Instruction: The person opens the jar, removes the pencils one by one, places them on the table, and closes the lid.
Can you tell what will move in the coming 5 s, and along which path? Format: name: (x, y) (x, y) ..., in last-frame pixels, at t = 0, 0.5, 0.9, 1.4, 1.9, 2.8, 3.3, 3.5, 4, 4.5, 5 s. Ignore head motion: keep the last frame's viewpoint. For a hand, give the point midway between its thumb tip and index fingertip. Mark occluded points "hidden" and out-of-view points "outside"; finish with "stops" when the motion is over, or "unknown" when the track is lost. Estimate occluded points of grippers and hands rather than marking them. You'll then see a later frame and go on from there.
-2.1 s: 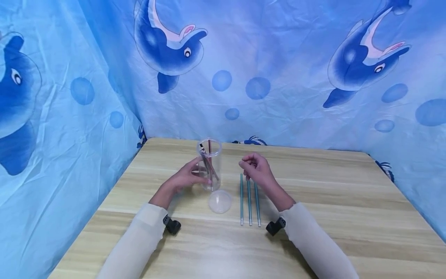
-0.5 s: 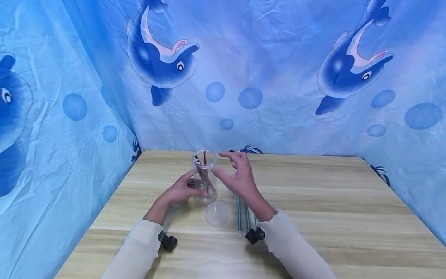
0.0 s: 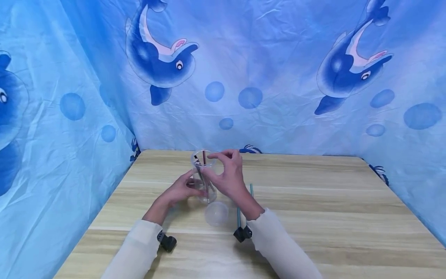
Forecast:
red pencil: hidden hidden hidden hidden (205, 180) (206, 174) (208, 169) (208, 166) (210, 163) (214, 159) (221, 153)
right hand: (200, 164) (193, 168) (193, 168) (195, 167) (195, 165) (198, 157) (203, 151) (206, 149) (217, 141) (221, 141) (232, 138)

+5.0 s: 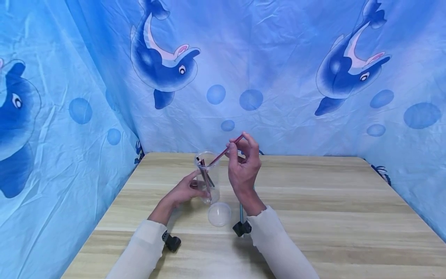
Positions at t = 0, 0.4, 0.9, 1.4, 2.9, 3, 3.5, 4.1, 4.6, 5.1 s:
red pencil: (223, 153) (232, 149) (233, 135) (246, 141) (259, 182) (261, 183) (271, 199) (271, 206) stops
right hand: (233, 139) (246, 135) (255, 132) (267, 129) (252, 152) (254, 153) (255, 168) (258, 179) (258, 184) (258, 186)

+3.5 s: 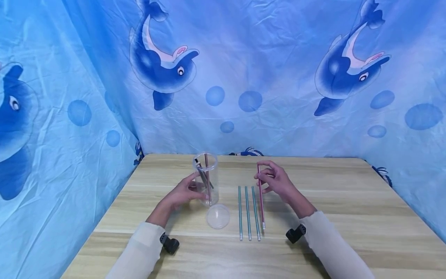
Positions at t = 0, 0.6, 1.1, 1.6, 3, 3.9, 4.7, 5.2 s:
red pencil: (261, 198) (264, 206) (265, 210) (265, 209) (265, 212) (260, 198) stops
right hand: (254, 169) (257, 181) (257, 185) (257, 187) (257, 189) (252, 174) (214, 163) (202, 163)

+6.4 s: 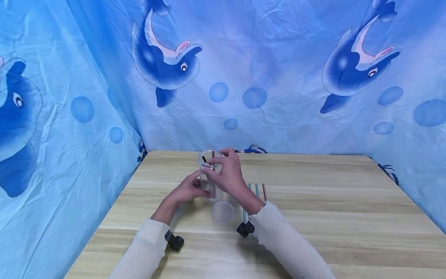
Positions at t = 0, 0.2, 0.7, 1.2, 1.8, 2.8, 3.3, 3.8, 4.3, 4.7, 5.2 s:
red pencil: (211, 183) (211, 182) (211, 183) (210, 183) (211, 180) (212, 169) (212, 164) (210, 163) (212, 161) (222, 154) (235, 144)
right hand: (200, 167) (200, 168) (201, 169) (200, 169) (200, 166) (208, 150) (215, 147) (217, 145) (221, 144) (233, 140) (250, 132)

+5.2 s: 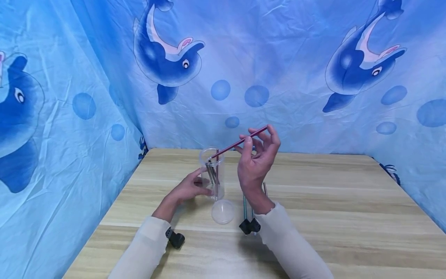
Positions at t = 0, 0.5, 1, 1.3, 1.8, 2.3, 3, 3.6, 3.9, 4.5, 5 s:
red pencil: (238, 143) (252, 144) (257, 148) (258, 154) (262, 161) (273, 163) (280, 186) (282, 196) (282, 200) (281, 205) (279, 208)
right hand: (253, 131) (268, 132) (275, 135) (272, 140) (271, 146) (278, 143) (273, 161) (275, 172) (275, 178) (273, 186) (270, 188)

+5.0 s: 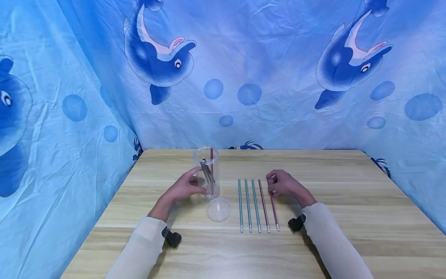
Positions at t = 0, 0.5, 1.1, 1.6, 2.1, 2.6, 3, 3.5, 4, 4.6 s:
right hand: (264, 185) (262, 186) (261, 185) (262, 184) (262, 175) (259, 169) (255, 163) (245, 157) (223, 151) (211, 148)

